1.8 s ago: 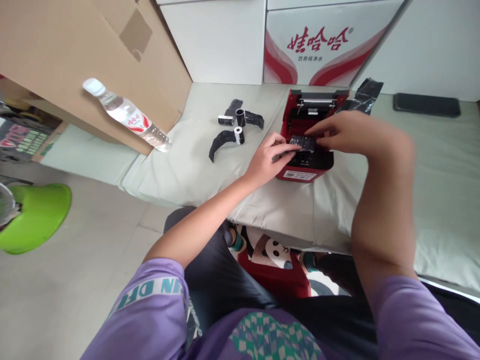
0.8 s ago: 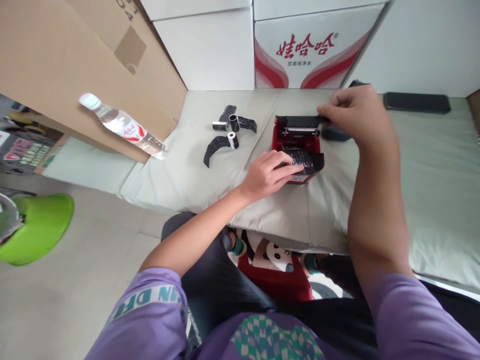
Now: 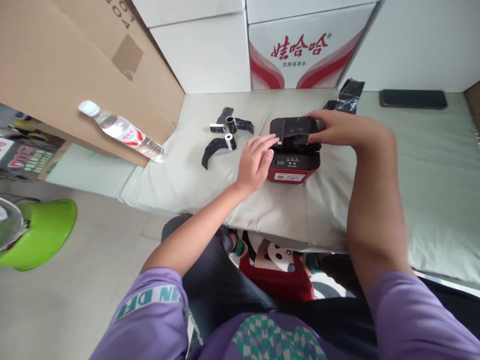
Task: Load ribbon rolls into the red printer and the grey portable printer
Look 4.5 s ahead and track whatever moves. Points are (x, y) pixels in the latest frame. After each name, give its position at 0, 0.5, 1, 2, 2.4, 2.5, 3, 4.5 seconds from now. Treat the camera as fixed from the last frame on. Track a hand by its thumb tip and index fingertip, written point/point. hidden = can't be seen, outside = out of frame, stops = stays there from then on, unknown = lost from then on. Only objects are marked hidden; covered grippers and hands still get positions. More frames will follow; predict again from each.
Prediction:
red and black printer: (294, 151) (294, 152) (293, 152) (293, 151) (292, 151) (293, 151) (293, 151) (295, 128)
left hand: (272, 150)/(281, 141) (272, 145)/(273, 138) (272, 147)/(274, 140) (271, 148)/(273, 142) (271, 148)/(273, 142) (271, 148)/(273, 142) (271, 147)/(273, 143) (276, 125)/(282, 112)
right hand: (307, 139)/(297, 124) (303, 143)/(302, 117) (300, 147)/(299, 132) (299, 145)/(298, 128) (298, 146)/(298, 129) (299, 146)/(298, 130) (300, 146)/(298, 129) (285, 154)/(301, 126)

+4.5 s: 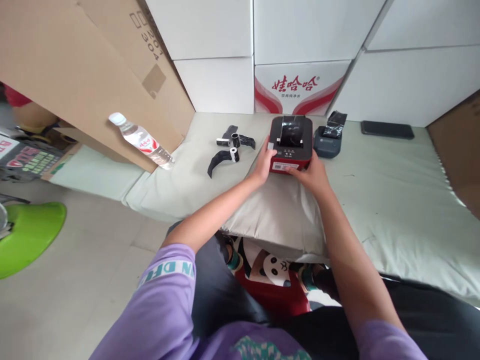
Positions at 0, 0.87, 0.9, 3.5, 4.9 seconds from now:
red and black printer: (290, 146) (289, 125) stops
grey portable printer: (328, 141) (335, 139) (328, 136) (283, 171) (283, 170)
right hand: (282, 167)/(296, 145) (311, 130)/(324, 114) (316, 128)/(332, 113) (295, 157)/(299, 144) (295, 150)/(296, 159)

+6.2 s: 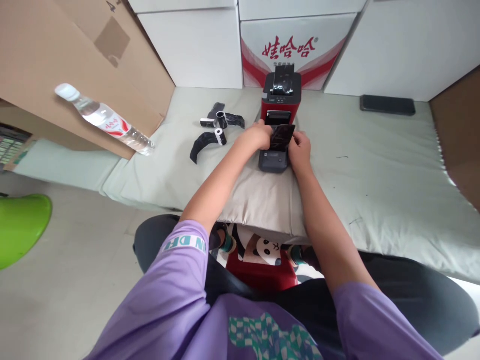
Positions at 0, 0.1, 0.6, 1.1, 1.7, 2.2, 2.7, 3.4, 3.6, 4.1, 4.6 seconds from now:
black ribbon roll with crinkled tail: (279, 137) (280, 137) (207, 109) (169, 126) (183, 136) stops
black ribbon roll with white core: (220, 136) (220, 136) (220, 136) (220, 136) (220, 136) (218, 133) (274, 124) (278, 133) (277, 117) (277, 133) (276, 140)
left hand: (266, 149)/(269, 142) (266, 147)/(269, 141) (212, 115)/(206, 107) (181, 133)/(171, 131) (189, 134)/(175, 129) (222, 132)/(221, 130) (266, 130)/(263, 124) (273, 133)/(270, 129) (270, 119)/(267, 123) (274, 135)/(271, 127) (267, 144)/(272, 137)
right hand: (286, 131)/(283, 138) (284, 133)/(283, 136) (286, 132)/(286, 129) stops

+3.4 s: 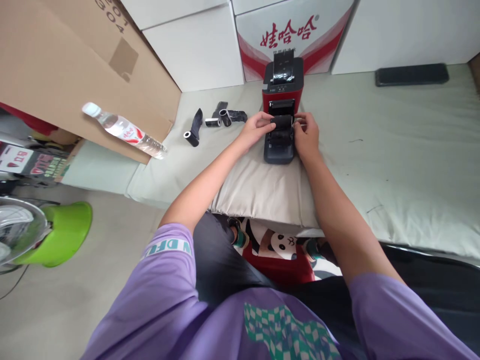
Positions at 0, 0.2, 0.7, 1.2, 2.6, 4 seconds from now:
grey portable printer: (279, 144) (280, 144) (279, 143) (280, 144) (279, 147) (331, 112)
black ribbon roll with white core: (281, 123) (278, 106) (280, 122) (280, 130) (337, 96) (337, 96)
left hand: (276, 123)/(273, 120) (272, 109)/(270, 114) (278, 125)/(274, 117) (271, 136)/(275, 128) (273, 149)/(278, 131) (322, 137)/(319, 100)
right hand: (293, 119)/(292, 117) (292, 119)/(292, 117) (292, 117)/(292, 119) (290, 119)/(292, 119) (285, 131)/(285, 121) (329, 117)/(346, 93)

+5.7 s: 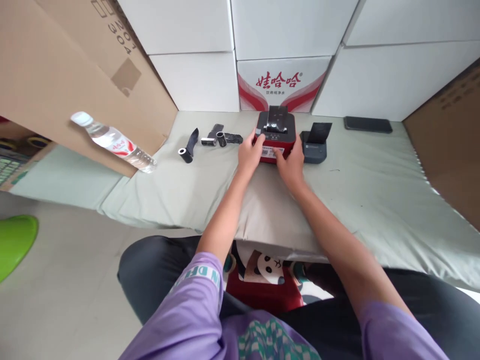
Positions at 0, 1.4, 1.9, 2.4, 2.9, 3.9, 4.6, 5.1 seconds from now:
red and black printer: (275, 138) (268, 156) (267, 156) (267, 155) stops
black ribbon roll with printed tail: (277, 121) (277, 121) (277, 121) (277, 121) (277, 121) (267, 151) (270, 145) (198, 148)
left hand: (262, 134)/(264, 126) (250, 152)/(256, 132) (250, 151)/(256, 133) (250, 151)/(254, 132) (250, 150)/(255, 133) (264, 145)/(265, 149) (266, 149)/(272, 142) (202, 147)/(196, 151)
right hand: (274, 147)/(288, 131) (290, 147)/(286, 138) (291, 146)/(286, 138) (292, 146)/(285, 139) (290, 146)/(286, 138) (290, 145)/(286, 139) (286, 145)/(284, 140) (286, 145)/(285, 140)

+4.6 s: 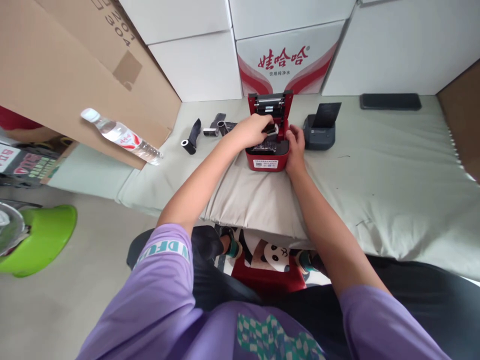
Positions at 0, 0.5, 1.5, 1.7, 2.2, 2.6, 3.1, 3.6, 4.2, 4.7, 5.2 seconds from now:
black ribbon roll with printed tail: (269, 131) (196, 138) (212, 149) stops
black ribbon roll with crinkled tail: (188, 146) (189, 139) (190, 120) (218, 115) (269, 130) (268, 130) (268, 137) (270, 145) (277, 138) stops
left hand: (267, 137)/(274, 129) (203, 138)/(198, 142) (193, 119)/(186, 116) (214, 107)/(215, 98) (270, 133)/(271, 119) (266, 133)/(267, 125) (262, 138)/(263, 135) (266, 151)/(268, 144) (261, 111)/(267, 113) (266, 125)/(268, 133) (263, 127)/(266, 133)

